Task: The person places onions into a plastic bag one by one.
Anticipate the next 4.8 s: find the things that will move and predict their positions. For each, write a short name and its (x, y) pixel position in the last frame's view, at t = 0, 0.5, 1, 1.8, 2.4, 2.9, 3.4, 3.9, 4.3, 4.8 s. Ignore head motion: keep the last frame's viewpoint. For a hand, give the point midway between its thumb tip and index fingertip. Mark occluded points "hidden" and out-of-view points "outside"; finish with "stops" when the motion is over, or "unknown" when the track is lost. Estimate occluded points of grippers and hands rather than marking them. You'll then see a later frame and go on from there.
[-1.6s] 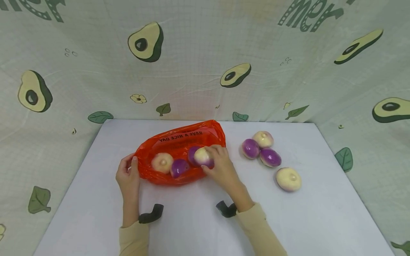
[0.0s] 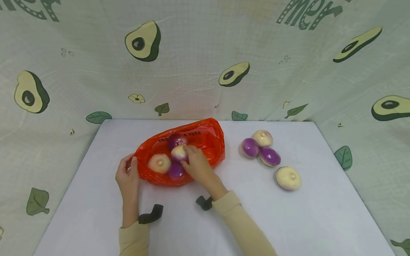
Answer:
right hand: (181, 155) (179, 160) (190, 160) (230, 163) (252, 168) (271, 171) (285, 173) (294, 176) (293, 180) (295, 180)

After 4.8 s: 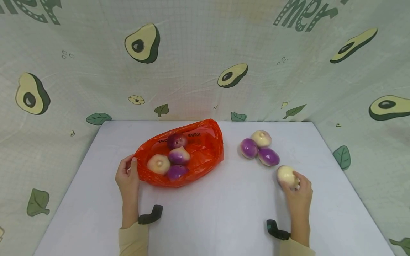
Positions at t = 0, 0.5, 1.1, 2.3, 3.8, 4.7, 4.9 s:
mostly white onion: (288, 177) (288, 177) (285, 176) (248, 175) (213, 159) (199, 153) (196, 154)
right hand: (294, 179) (293, 180) (290, 178) (251, 177) (215, 163) (199, 156) (196, 156)

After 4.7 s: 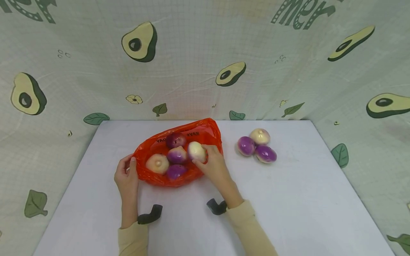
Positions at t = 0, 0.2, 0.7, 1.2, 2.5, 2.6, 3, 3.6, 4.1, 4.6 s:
mostly white onion: (197, 152) (195, 153) (190, 153) (187, 155) (187, 160) stops
right hand: (198, 155) (195, 155) (191, 156) (187, 157) (193, 158) (198, 158) (225, 160) (257, 157) (269, 158) (268, 156)

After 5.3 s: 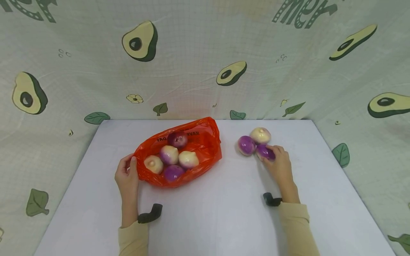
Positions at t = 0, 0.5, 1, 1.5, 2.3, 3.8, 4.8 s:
purple and white onion: (266, 153) (265, 154) (256, 154) (244, 158) (235, 163) (206, 148) (197, 141)
right hand: (268, 153) (271, 154) (269, 158) (248, 157) (239, 162) (207, 149) (217, 144)

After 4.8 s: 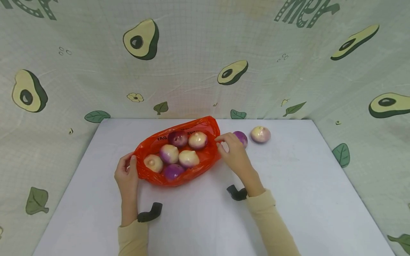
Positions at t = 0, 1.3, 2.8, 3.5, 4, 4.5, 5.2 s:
purple and white onion: (241, 139) (238, 140) (239, 140) (238, 152) (237, 160) (240, 166) (235, 154)
right hand: (218, 144) (239, 141) (238, 140) (238, 152) (237, 161) (242, 166) (236, 154)

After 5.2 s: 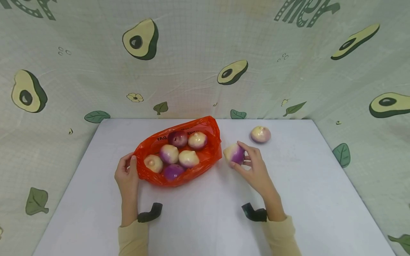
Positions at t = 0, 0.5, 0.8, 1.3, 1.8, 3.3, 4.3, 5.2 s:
purple and white onion: (234, 154) (218, 144) (206, 146) (197, 143) (200, 142) (185, 151) stops
right hand: (236, 154) (218, 145) (204, 145) (195, 143) (198, 141) (185, 152) (206, 139) (263, 135)

